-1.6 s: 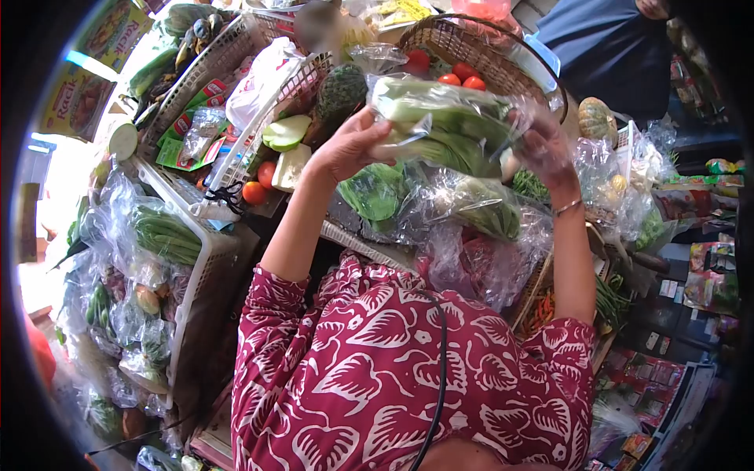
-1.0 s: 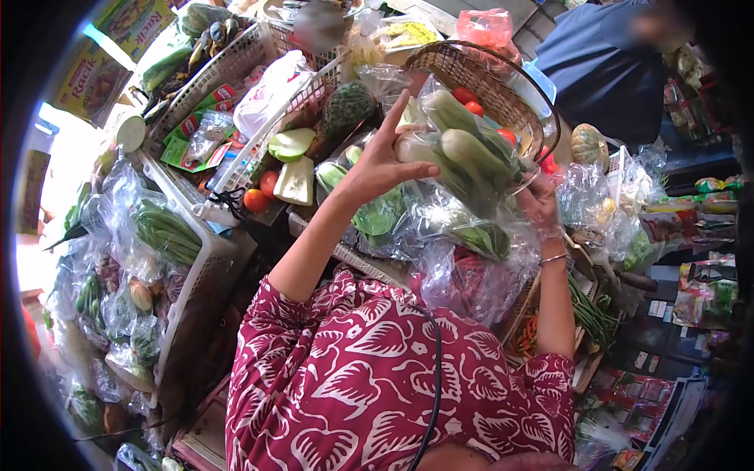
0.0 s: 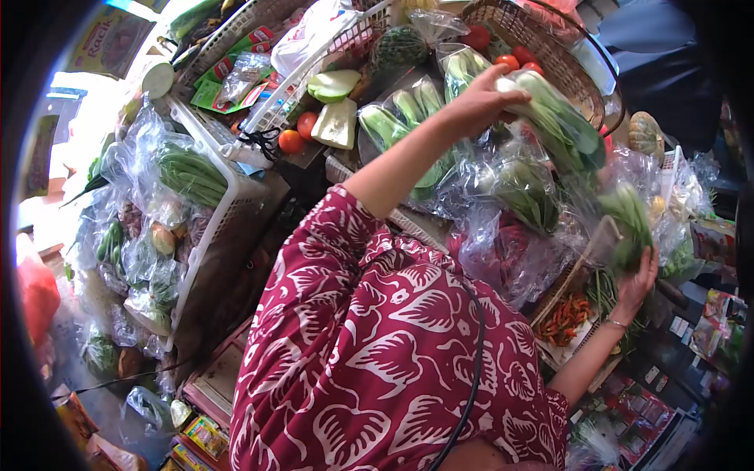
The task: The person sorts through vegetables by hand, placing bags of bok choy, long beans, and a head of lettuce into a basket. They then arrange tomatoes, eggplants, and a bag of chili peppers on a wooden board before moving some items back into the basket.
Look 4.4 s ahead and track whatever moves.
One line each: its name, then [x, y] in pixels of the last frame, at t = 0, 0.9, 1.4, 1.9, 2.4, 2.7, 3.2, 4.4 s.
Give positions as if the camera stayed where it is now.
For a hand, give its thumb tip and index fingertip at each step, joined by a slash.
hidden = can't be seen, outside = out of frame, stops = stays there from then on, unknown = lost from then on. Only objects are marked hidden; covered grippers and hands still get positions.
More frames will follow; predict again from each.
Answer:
large clear bag of bok choy: [554, 124] [527, 122] [527, 122] [527, 122] [527, 122] [527, 122] [527, 122] hidden
clear bag of bok choy: [462, 73] [476, 99] [410, 58] [413, 67] [423, 108] [431, 112] [428, 114] [448, 103]
loose head of bok choy: [628, 224] [538, 264] [530, 260] stops
loose head of bok choy: hidden hidden hidden hidden hidden hidden [541, 204] [609, 267]
left hand: [528, 93]/[520, 65] [467, 75]/[461, 59] [378, 77]/[371, 50] [383, 83]/[378, 58] [395, 97]/[387, 72] [401, 83]/[400, 71] [375, 79]/[383, 74] [608, 148]/[614, 142]
right hand: [646, 251]/[650, 239] [562, 285]/[569, 263] [579, 201]/[553, 174] [556, 186]/[567, 166] [529, 183]/[527, 176] [519, 159]/[502, 136] [469, 146]/[459, 131] [632, 292]/[643, 263]

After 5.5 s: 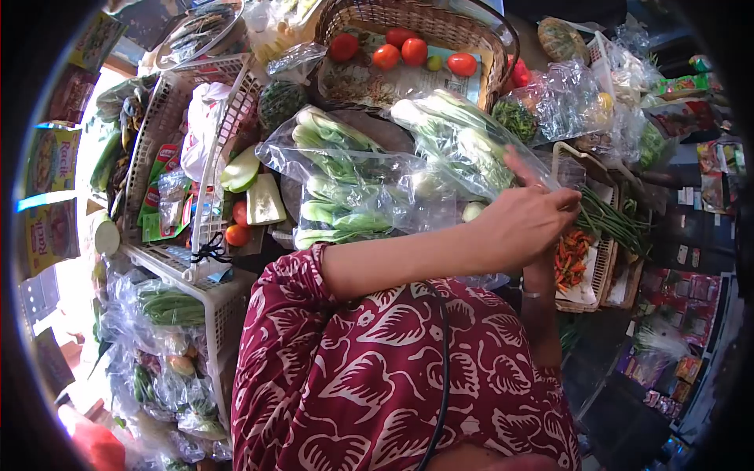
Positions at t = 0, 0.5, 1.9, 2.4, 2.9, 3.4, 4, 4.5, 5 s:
large clear bag of bok choy: [462, 141] [434, 120] [430, 91] stops
clear bag of bok choy: [336, 144] [336, 144] [333, 185] [312, 190] [279, 176] [306, 125] [268, 120] [267, 154] [266, 172]
clear bag of bok choy: [348, 212] [348, 212] [348, 212] [348, 212] [348, 212] [348, 212] [346, 223] [367, 195] [325, 227]
loose head of bok choy: [475, 213] [475, 213] [521, 235] [384, 175] [332, 163] hidden hidden hidden hidden
loose head of bok choy: [489, 159] [449, 118] hidden hidden hidden hidden hidden hidden hidden
left hand: [547, 226]/[572, 204] [537, 199]/[561, 179] [405, 251]/[407, 200] [412, 258]/[410, 194] [430, 230]/[435, 158] [302, 160]/[267, 118] [262, 149]/[269, 134] [266, 171]/[236, 129] [205, 196]/[205, 162]
right hand: [503, 198]/[507, 164] [461, 122]/[460, 90] [546, 251]/[519, 224] [399, 216]/[382, 190] [302, 183]/[300, 158] [314, 104]/[297, 88] [394, 233]/[389, 189] [336, 195]/[309, 139] [302, 238]/[269, 230]

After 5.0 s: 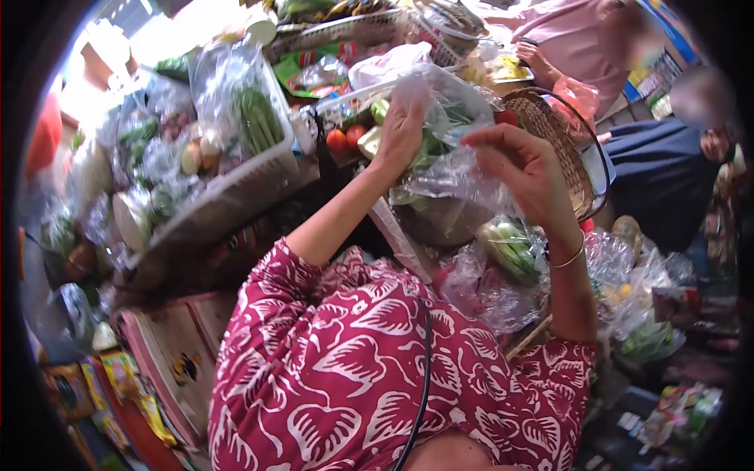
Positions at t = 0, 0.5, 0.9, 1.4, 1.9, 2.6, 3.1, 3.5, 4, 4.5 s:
large clear bag of bok choy: [532, 192] [532, 192] [532, 192] [532, 192] [532, 192] [528, 127] [446, 142] [455, 138] [471, 183] [480, 197]
clear bag of bok choy: [442, 124] [442, 148] [452, 137] [480, 142] [472, 146] [449, 170] [439, 166] [447, 168] [483, 178] [492, 175]
clear bag of bok choy: [436, 186] [427, 191] [430, 186] [465, 173] [456, 184] [440, 190] [408, 187] [420, 192] hidden hidden
small clear bag of bok choy: [510, 247] [510, 247] [510, 247] [510, 247] [510, 247] [510, 247] [510, 247] [545, 235] [509, 194] [511, 201]
left hand: [415, 89]/[427, 79] [429, 154]/[408, 100] [436, 149]/[424, 105] [477, 143]/[474, 111] [467, 79]/[478, 91] [483, 132]/[471, 93] [452, 76]/[450, 65] [464, 70]/[474, 68] [503, 126]/[497, 93] [527, 157]/[475, 56]
right hand: [482, 155]/[470, 134] [486, 116]/[477, 94] [489, 142]/[476, 109] [509, 129]/[526, 84] [573, 214]/[593, 178] [592, 57]/[590, 52] [555, 276]/[560, 246] [606, 229]/[609, 214] [504, 105]/[498, 81] [514, 145]/[527, 126]

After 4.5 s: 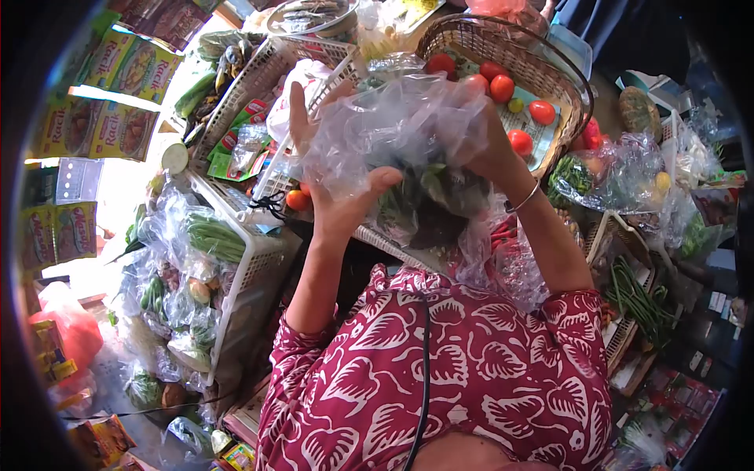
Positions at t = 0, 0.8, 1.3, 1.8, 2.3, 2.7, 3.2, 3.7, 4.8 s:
large clear bag of bok choy: [442, 183] [433, 152] [425, 148] [432, 160] [427, 167] [422, 185] [421, 195] [419, 201] [440, 189]
clear bag of bok choy: [398, 206] [395, 199] [389, 194] [388, 204] [388, 212] [379, 221] [363, 219] [360, 221] hidden
small clear bag of bok choy: [462, 188] [453, 191] [445, 192] [448, 194] [448, 200] [444, 204] [443, 202] [444, 208] [446, 224]
rubber band: hidden hidden [497, 116] [503, 114] [514, 108] hidden hidden hidden hidden
left hand: [410, 176]/[295, 89] [399, 120]/[386, 96] [378, 118]/[390, 104] [419, 129]/[404, 114] [391, 105]/[400, 132] [409, 116]/[407, 123] [405, 140]/[384, 94] [408, 143]/[399, 102] [310, 263]/[366, 191]
right hand: [415, 139]/[419, 102] [494, 93]/[494, 93] [504, 115]/[507, 114] [511, 110]/[510, 107] [522, 100]/[519, 93] [489, 111]/[477, 85] [406, 130]/[399, 63] [429, 126]/[412, 58] [462, 124]/[447, 91]

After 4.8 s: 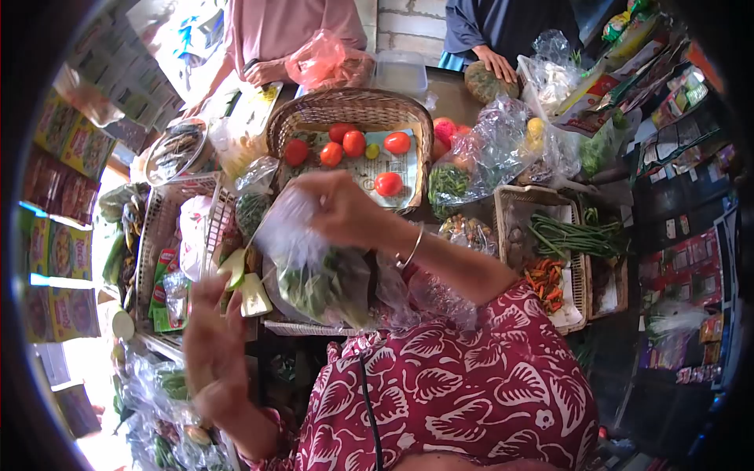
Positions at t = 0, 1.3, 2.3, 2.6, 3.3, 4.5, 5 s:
large clear bag of bok choy: [316, 277] [315, 233] [315, 244] [315, 244] [313, 248] [313, 249] [317, 240]
small clear bag of bok choy: [348, 294] [371, 251] [371, 251] [370, 252] [370, 254] [371, 259] [374, 246]
bagged broccoli: hidden [412, 99] [412, 99] [412, 101] [452, 85] [391, 65] [391, 65]
left hand: [220, 383]/[237, 323] [336, 287]/[307, 235] [271, 315]/[265, 296] [277, 306]/[269, 290] [282, 305]/[272, 293] [280, 302]/[270, 292] [259, 295]/[266, 283]
right hand: [301, 220]/[279, 199] [413, 63]/[403, 57] [453, 80]/[453, 79] [427, 105]/[426, 100] [473, 69]/[474, 64] [472, 234]/[447, 192] [494, 123]/[498, 99]

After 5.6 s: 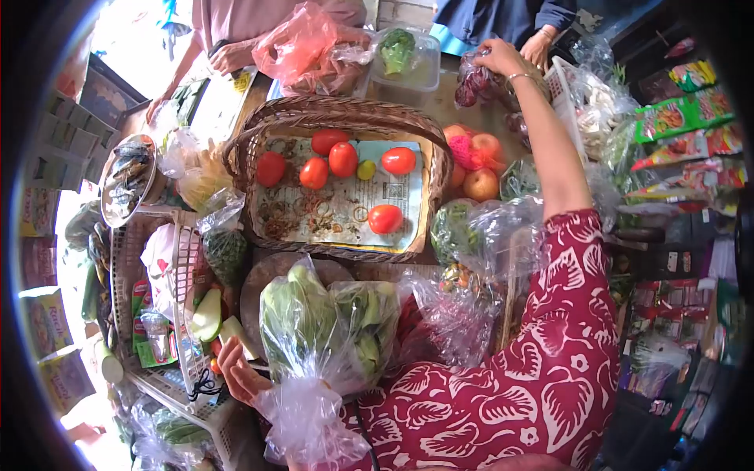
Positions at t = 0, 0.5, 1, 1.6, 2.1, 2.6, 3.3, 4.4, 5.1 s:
bag of purple grapes: [477, 80] [456, 59] [461, 71] [458, 59] stops
bag of purple grapes: [518, 125] [518, 125] [518, 125] [518, 125] [517, 134] [517, 137] [470, 94] [467, 88] [467, 88]
left hand: [231, 375]/[240, 350] [231, 369]/[239, 350] [232, 368]/[239, 347] [232, 360]/[239, 337] [224, 356]/[233, 332] [216, 373]/[225, 349] [221, 389]/[231, 365] [240, 403]/[242, 380] [285, 419]/[265, 380]
right hand: [475, 59]/[480, 46] [454, 64]/[461, 27] [475, 53]/[474, 50] [462, 61]/[473, 35] [536, 143]/[542, 114] [541, 124]/[547, 110] [501, 70]/[499, 70] [486, 50]/[497, 36] [491, 255]/[483, 225]

